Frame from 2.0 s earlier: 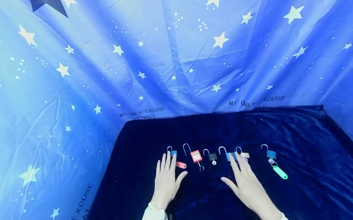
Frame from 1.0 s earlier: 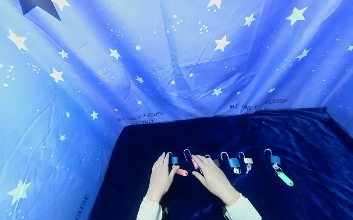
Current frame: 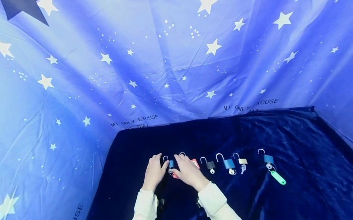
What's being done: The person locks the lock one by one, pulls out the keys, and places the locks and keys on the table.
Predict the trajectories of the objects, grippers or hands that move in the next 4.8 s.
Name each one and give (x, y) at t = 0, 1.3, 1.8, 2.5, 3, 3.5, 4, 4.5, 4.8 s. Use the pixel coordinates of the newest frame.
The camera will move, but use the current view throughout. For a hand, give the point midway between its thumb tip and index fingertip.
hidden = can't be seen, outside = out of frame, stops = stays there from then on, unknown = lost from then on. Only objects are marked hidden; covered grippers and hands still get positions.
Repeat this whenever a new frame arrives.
small blue padlock: (170, 163) (171, 166) (173, 164) (174, 167) (177, 166) (178, 167) (179, 165) (179, 161) (180, 159)
key with orange-red tag: (173, 174) (173, 174) (176, 176) (180, 178) (183, 177) (183, 179) (184, 178) (181, 177) (181, 177)
left hand: (169, 158) (170, 158) (171, 159) (173, 158) (176, 156) (180, 156) (181, 154) (182, 149) (182, 147)

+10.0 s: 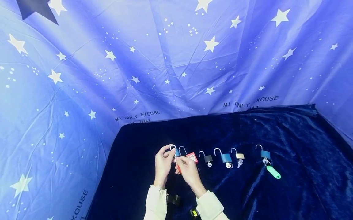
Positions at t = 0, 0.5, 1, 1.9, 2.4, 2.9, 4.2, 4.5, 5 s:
small blue padlock: (176, 152) (175, 152) (169, 149) (169, 150) (170, 154) stops
key with orange-red tag: (178, 168) (177, 167) (176, 169) (175, 173) (175, 173) (172, 178) stops
left hand: (178, 148) (176, 147) (170, 144) (171, 145) (172, 149) (173, 151) (172, 152) (172, 152) (172, 149)
right hand: (179, 160) (179, 162) (179, 165) (178, 169) (178, 169) (176, 175) (178, 178) (178, 178) (177, 173)

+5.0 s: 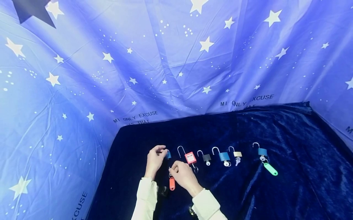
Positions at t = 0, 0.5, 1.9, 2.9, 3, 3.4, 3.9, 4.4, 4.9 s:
left hand: (171, 149) (172, 148) (187, 155) (189, 157) (189, 157) (190, 158) (191, 159) (190, 157) (187, 154)
right hand: (175, 172) (187, 160) (198, 157) (195, 159) stops

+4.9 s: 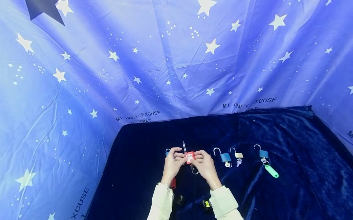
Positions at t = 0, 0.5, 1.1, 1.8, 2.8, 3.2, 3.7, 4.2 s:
left hand: (189, 154) (188, 150) (188, 147) (190, 145) (189, 142) (188, 143) (189, 145) (191, 147)

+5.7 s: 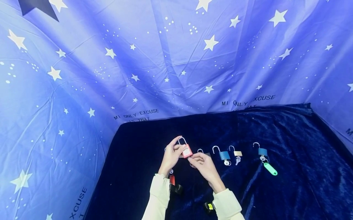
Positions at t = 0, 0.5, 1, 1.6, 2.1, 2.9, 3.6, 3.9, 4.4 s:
red padlock: (186, 151) (188, 152) (187, 151) (187, 151) (186, 152) (188, 152) (188, 153) (187, 153) (177, 147)
left hand: (188, 142) (189, 142) (189, 141) (188, 142) (187, 142) (189, 144) (188, 144) (189, 144) (176, 140)

